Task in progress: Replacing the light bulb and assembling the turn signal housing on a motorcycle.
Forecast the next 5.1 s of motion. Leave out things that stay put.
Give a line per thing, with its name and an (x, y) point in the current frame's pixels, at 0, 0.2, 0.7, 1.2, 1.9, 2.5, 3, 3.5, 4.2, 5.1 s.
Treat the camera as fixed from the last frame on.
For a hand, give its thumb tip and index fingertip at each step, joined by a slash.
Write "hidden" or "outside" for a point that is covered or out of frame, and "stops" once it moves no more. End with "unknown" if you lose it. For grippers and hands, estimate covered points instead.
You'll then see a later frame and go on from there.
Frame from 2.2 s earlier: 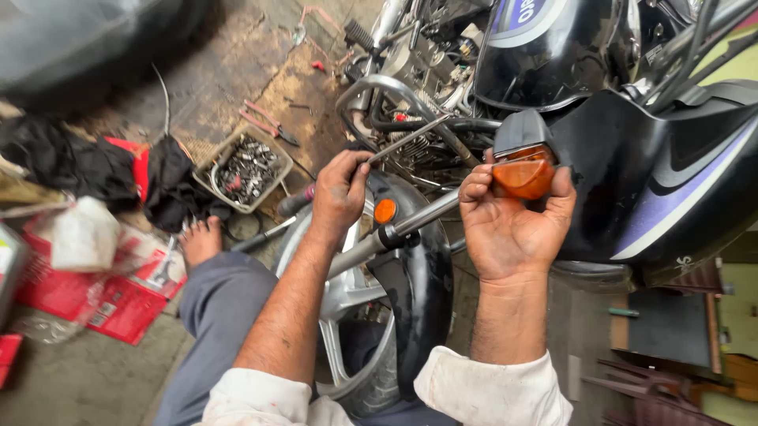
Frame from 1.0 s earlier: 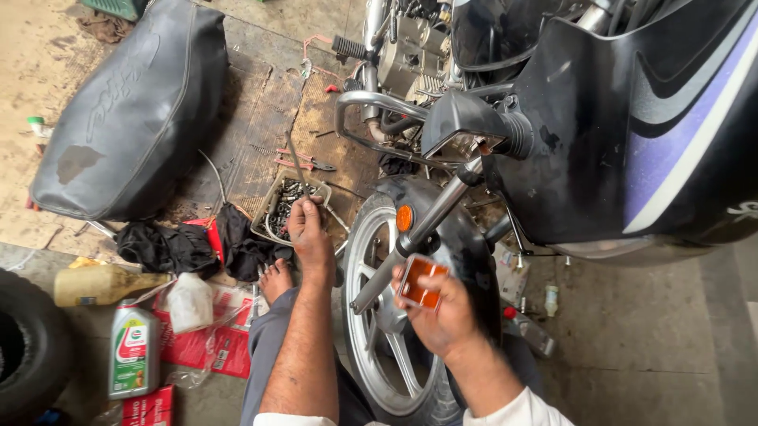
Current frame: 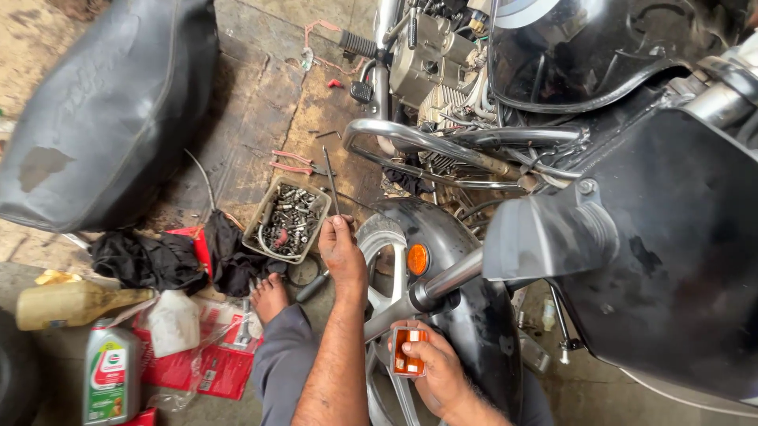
orange turn signal lens: (409, 350) (407, 349) (407, 342) (366, 341) (303, 250) (280, 247) (271, 239) (267, 238) (277, 242) (277, 242)
long screwdriver: (333, 189) (336, 188) (328, 183) (283, 188) (153, 228) (140, 249) (135, 246) (136, 244) (158, 231) (218, 260)
left hand: (336, 217)/(352, 223) (337, 216)/(352, 222) (325, 218)/(339, 221) (272, 229)/(288, 228) (149, 242)/(163, 234) (163, 240)/(178, 232) (165, 236)/(178, 228) (164, 234)/(179, 227) (150, 251)/(120, 255) (366, 251)/(342, 195)
right hand: (411, 345)/(395, 327) (412, 345)/(392, 326) (412, 329)/(392, 319) (368, 326)/(353, 324) (306, 241)/(308, 247) (281, 240)/(289, 246) (282, 232)/(282, 227) (274, 241)/(270, 236) (256, 262)/(237, 265) (463, 253)/(482, 240)

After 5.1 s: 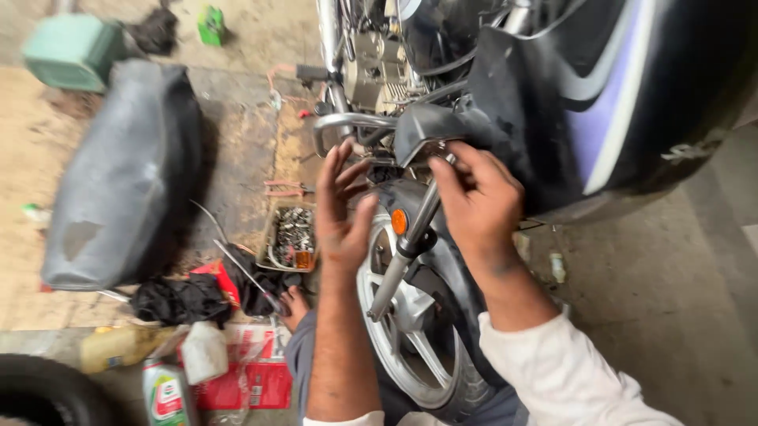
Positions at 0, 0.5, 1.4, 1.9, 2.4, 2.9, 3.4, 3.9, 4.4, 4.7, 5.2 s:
small glass light bulb: hidden hidden (451, 162) (517, 398) outside outside outside outside outside outside outside
left hand: (368, 191)/(335, 147) (416, 180)/(439, 110) (413, 178)/(433, 107) outside/(503, 379) outside outside outside outside outside outside outside
right hand: (438, 161)/(450, 147) (433, 152)/(450, 154) (444, 181)/(461, 165) (532, 394)/(506, 355) outside outside outside outside outside (531, 404)/(526, 407) outside/(513, 420)

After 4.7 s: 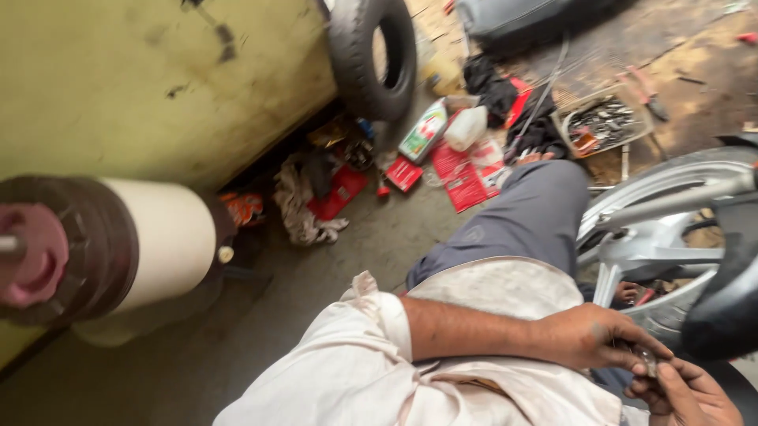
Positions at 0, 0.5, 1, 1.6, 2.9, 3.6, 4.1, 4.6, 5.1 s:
small glass light bulb: (648, 360) (642, 348) (613, 335) (599, 320) outside outside outside outside outside
left hand: (642, 372)/(662, 355) (629, 356)/(645, 342) (608, 336)/(615, 326) (596, 327)/(606, 318) (593, 305)/(594, 307) (594, 302)/(593, 304) (593, 302)/(591, 305) (601, 314)/(597, 317) (597, 312)/(594, 316)
right hand: (672, 373)/(661, 370) (657, 360)/(653, 354) (614, 348)/(624, 342) (607, 333)/(599, 325) outside outside outside outside outside

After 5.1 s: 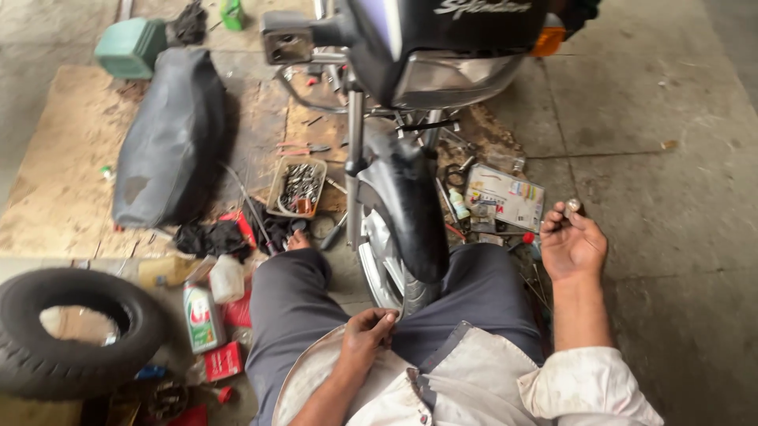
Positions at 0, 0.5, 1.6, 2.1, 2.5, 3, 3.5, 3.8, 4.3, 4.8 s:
small glass light bulb: (572, 207) (480, 248) (390, 302) (387, 307) (387, 305) (378, 308) (396, 309) (404, 310) (403, 310) (488, 256)
right hand: (576, 216)/(574, 209) (481, 251)/(480, 249) (401, 306)/(397, 299) (397, 301)/(393, 301) (396, 309)/(394, 299) (396, 317)/(393, 310) (411, 320)/(412, 307) (419, 319)/(419, 306) (413, 316)/(413, 313) (495, 257)/(486, 256)

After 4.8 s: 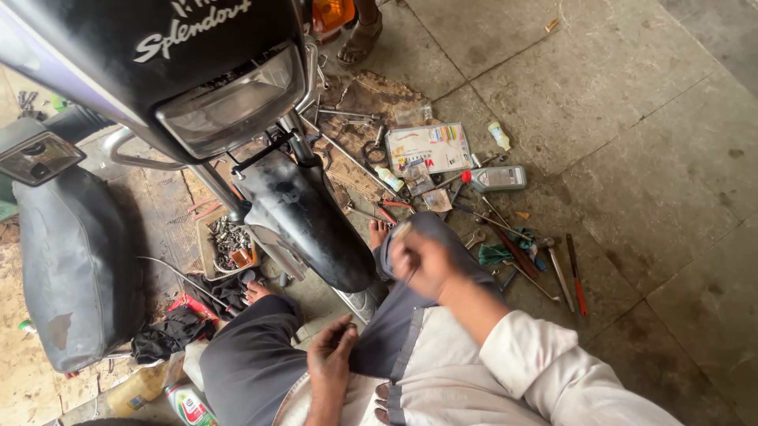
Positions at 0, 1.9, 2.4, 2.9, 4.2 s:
small glass light bulb: (402, 233) (457, 165) (460, 163) (461, 163) (495, 170)
right hand: (408, 231)/(399, 235) (467, 171)/(456, 177) (469, 170)/(459, 176) (470, 170)/(460, 175) (503, 173)/(495, 178)

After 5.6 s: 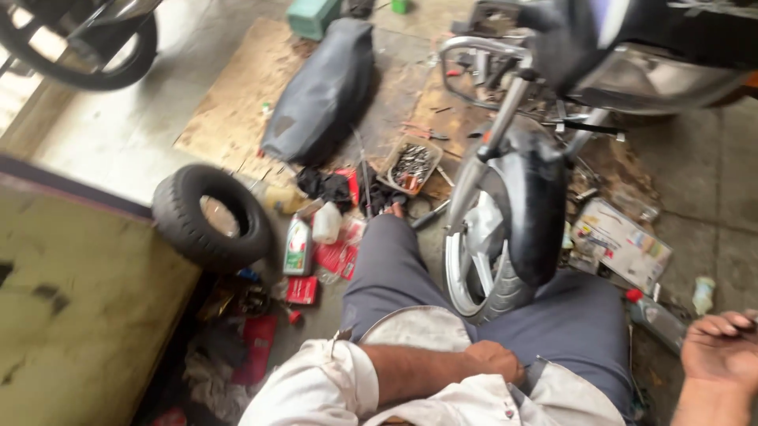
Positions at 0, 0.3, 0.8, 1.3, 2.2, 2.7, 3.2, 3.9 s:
small glass light bulb: hidden hidden hidden outside hidden hidden outside (602, 236)
left hand: (506, 379)/(510, 383) (515, 388)/(520, 388) (518, 392)/(520, 393) (519, 389)/(517, 392) (517, 378)/(519, 380) (517, 371)/(522, 370) (510, 368)/(510, 369) (519, 368)/(520, 368)
right hand: (753, 330)/(748, 330) outside outside outside outside outside outside/(740, 278) (616, 247)/(595, 241)

